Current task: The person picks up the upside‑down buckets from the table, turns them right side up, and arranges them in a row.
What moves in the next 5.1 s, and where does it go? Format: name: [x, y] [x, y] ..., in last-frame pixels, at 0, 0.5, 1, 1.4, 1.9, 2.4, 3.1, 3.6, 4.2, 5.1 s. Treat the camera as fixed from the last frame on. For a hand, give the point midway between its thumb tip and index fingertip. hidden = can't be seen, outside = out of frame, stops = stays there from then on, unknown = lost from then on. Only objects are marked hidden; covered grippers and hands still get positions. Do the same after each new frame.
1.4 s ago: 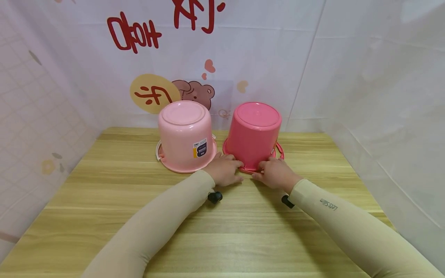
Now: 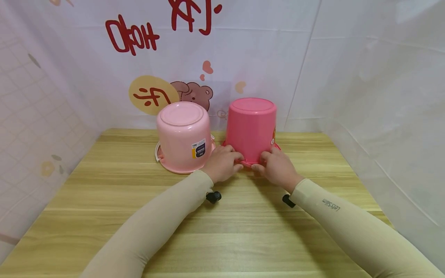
dark pink plastic bucket: [251, 131] [252, 128] [252, 122] [252, 119] [253, 117] [255, 121] [254, 130] [251, 144] [252, 147] [252, 143]
left hand: [244, 164] [245, 159] [244, 150] [244, 143] [245, 137] [246, 131] [242, 125] [242, 125] [242, 119] [231, 119]
right hand: [258, 168] [260, 164] [260, 156] [257, 147] [256, 141] [261, 133] [262, 127] [263, 125] [268, 124] [273, 119]

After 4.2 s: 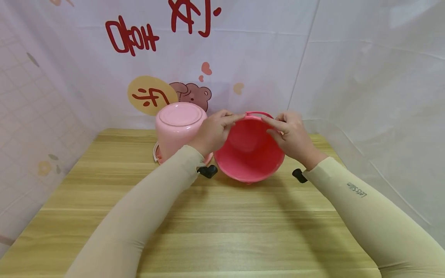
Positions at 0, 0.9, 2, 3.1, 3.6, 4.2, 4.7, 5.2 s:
dark pink plastic bucket: [250, 148] [250, 143] [252, 137] [252, 132] [253, 132] [250, 132] stops
left hand: [241, 119] [229, 120] [226, 122] [225, 122] [231, 129] [230, 129] [232, 130] [233, 127]
right hand: [266, 125] [271, 120] [280, 120] [283, 123] [283, 125] [272, 131] [269, 130] [267, 127]

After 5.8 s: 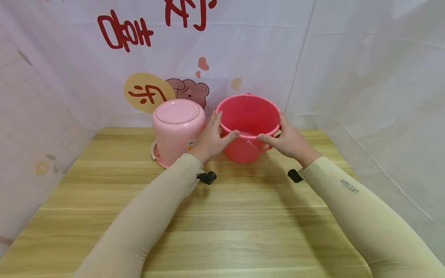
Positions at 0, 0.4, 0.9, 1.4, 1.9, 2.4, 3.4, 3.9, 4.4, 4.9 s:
right hand: [265, 121] [265, 119] [266, 119] [266, 119] [265, 118] [264, 116] [264, 115] [214, 164] [203, 168] [197, 173]

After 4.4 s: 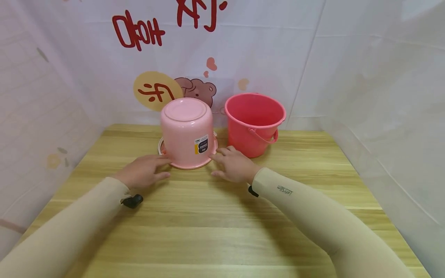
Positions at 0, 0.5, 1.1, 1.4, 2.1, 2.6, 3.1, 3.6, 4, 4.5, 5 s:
light pink plastic bucket: [188, 134] [188, 134] [188, 134] [188, 134] [187, 134] [188, 134] [190, 130] [190, 126] [188, 123] [189, 119] [189, 119]
left hand: [171, 168] [172, 170] [173, 170] [174, 169] [173, 170] [174, 171] [174, 164] [172, 158] [170, 154] [168, 149] [168, 142]

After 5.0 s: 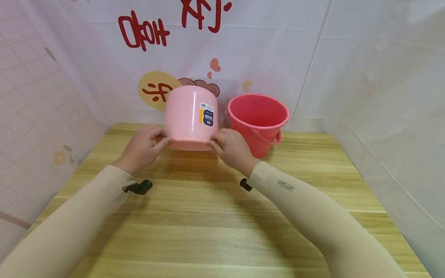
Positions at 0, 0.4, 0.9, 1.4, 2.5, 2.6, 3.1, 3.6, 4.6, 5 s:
light pink plastic bucket: [191, 119] [192, 124] [192, 127] [191, 136] [189, 147] [189, 147] [189, 146] [189, 142] [190, 140] [190, 139]
left hand: [169, 141] [170, 137] [172, 132] [173, 129] [168, 120] [167, 121] [166, 117] [165, 113] [161, 117] [161, 114]
right hand: [207, 144] [208, 140] [209, 137] [209, 133] [207, 120] [207, 119] [210, 118] [216, 121] [218, 117] [219, 119]

